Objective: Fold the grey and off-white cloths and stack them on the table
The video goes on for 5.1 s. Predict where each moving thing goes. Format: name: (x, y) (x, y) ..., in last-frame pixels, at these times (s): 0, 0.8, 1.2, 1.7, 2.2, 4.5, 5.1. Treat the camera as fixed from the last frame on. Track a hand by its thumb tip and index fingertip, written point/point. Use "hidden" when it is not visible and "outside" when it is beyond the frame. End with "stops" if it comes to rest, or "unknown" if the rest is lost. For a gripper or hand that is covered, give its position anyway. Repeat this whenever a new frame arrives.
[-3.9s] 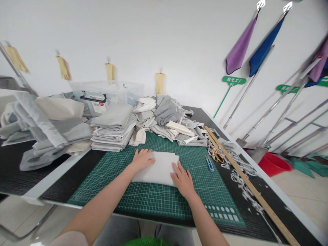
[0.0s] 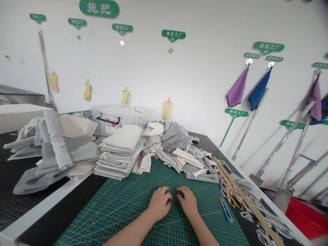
grey cloth: (175, 137) (175, 137) (175, 137) (175, 137) hidden (205, 217) (193, 202)
left hand: (168, 202)/(172, 200) (168, 199)/(172, 198) (168, 199)/(172, 197) (168, 199)/(171, 197) (169, 200)/(172, 196) (190, 192)/(189, 183) (180, 166)/(184, 165)
right hand: (181, 195)/(177, 190) (182, 183)/(178, 179) (176, 173)/(172, 172) (167, 153)/(165, 152) unknown

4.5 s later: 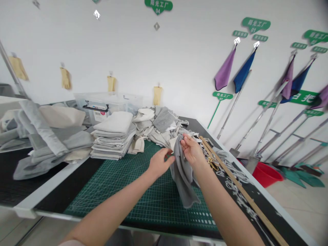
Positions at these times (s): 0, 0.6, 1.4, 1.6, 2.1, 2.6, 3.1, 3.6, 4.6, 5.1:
grey cloth: (183, 171) (175, 163) (176, 138) (180, 134) (167, 174) (164, 179) (161, 184) (160, 188) (161, 189) (165, 186)
small cream cloth: (179, 141) (179, 141) (179, 141) (179, 141) (179, 141) (179, 141) (179, 141) (179, 141) (177, 132) (189, 135)
left hand: (173, 157)/(173, 152) (166, 139)/(169, 139) (161, 111)/(162, 110) (157, 130)/(161, 129) (161, 185)/(163, 183) (164, 152)/(167, 148) (172, 162)/(173, 163) (148, 219)/(153, 212) (177, 118)/(178, 117) (189, 120)/(190, 119)
right hand: (184, 136)/(184, 135) (192, 137)/(193, 138) (201, 122)/(200, 121) (209, 136)/(208, 135) (188, 187)/(188, 179) (189, 183)/(188, 186) (182, 177)/(183, 158) (186, 221)/(185, 224) (173, 221)/(169, 217) (173, 219)/(168, 216)

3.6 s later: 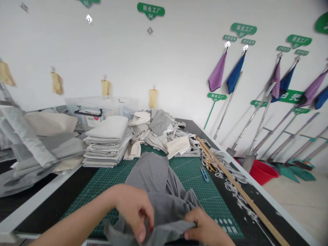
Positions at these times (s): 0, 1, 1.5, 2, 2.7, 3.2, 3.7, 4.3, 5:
grey cloth: (158, 198) (157, 197) (160, 195) (161, 195) (166, 191) (169, 195) (158, 182) (165, 193) (166, 190)
small cream cloth: (178, 146) (176, 135) (186, 138) (193, 136) stops
left hand: (145, 234)/(151, 225) (174, 120)/(175, 119) (186, 122)/(187, 121) (191, 168)/(192, 168) (148, 174)/(154, 174) (169, 186)/(171, 177) (172, 198)/(178, 197) (165, 187)/(168, 189) (142, 198)/(151, 198)
right hand: (186, 231)/(185, 234) (173, 231)/(169, 227) (173, 228)/(168, 226) (185, 209)/(181, 211) (192, 205)/(195, 211) (189, 193)/(190, 199) (181, 200)/(181, 203) (196, 197)/(189, 195) (225, 212)/(214, 204)

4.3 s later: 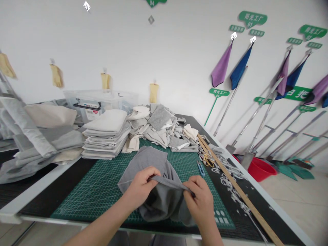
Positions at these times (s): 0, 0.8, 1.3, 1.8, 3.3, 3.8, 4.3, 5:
grey cloth: (158, 184) (159, 182) (164, 153) (167, 131) (162, 169) (162, 177) (162, 178) (165, 173)
left hand: (157, 179)/(161, 180) (135, 188)/(144, 189) unknown
right hand: (188, 189)/(182, 188) (215, 204)/(205, 196) unknown

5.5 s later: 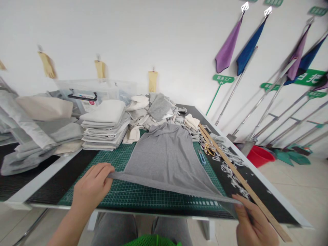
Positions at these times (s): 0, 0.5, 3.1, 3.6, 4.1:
grey cloth: (167, 164) (166, 164) hidden hidden (164, 191)

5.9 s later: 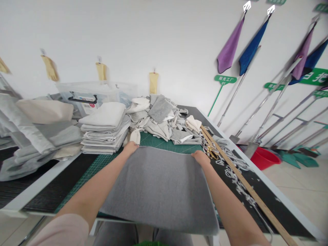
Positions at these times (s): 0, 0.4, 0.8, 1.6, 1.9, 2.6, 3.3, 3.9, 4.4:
grey cloth: (161, 188) (162, 188) (163, 187) (161, 187) (161, 196) stops
left hand: (138, 143)/(138, 143) (139, 146)/(136, 146) (141, 181)/(139, 181) (134, 219)/(136, 222) (141, 222)/(140, 220) (133, 157)/(130, 152) (135, 151)/(136, 149) (128, 151)/(129, 142) (123, 152)/(125, 146)
right hand: (192, 154)/(194, 155) (194, 153)/(197, 152) (177, 220)/(178, 211) (206, 226)/(201, 222) (205, 225)/(202, 225) (196, 198)/(199, 205) (189, 161)/(185, 153) (190, 161)/(187, 157) (194, 162)/(192, 160)

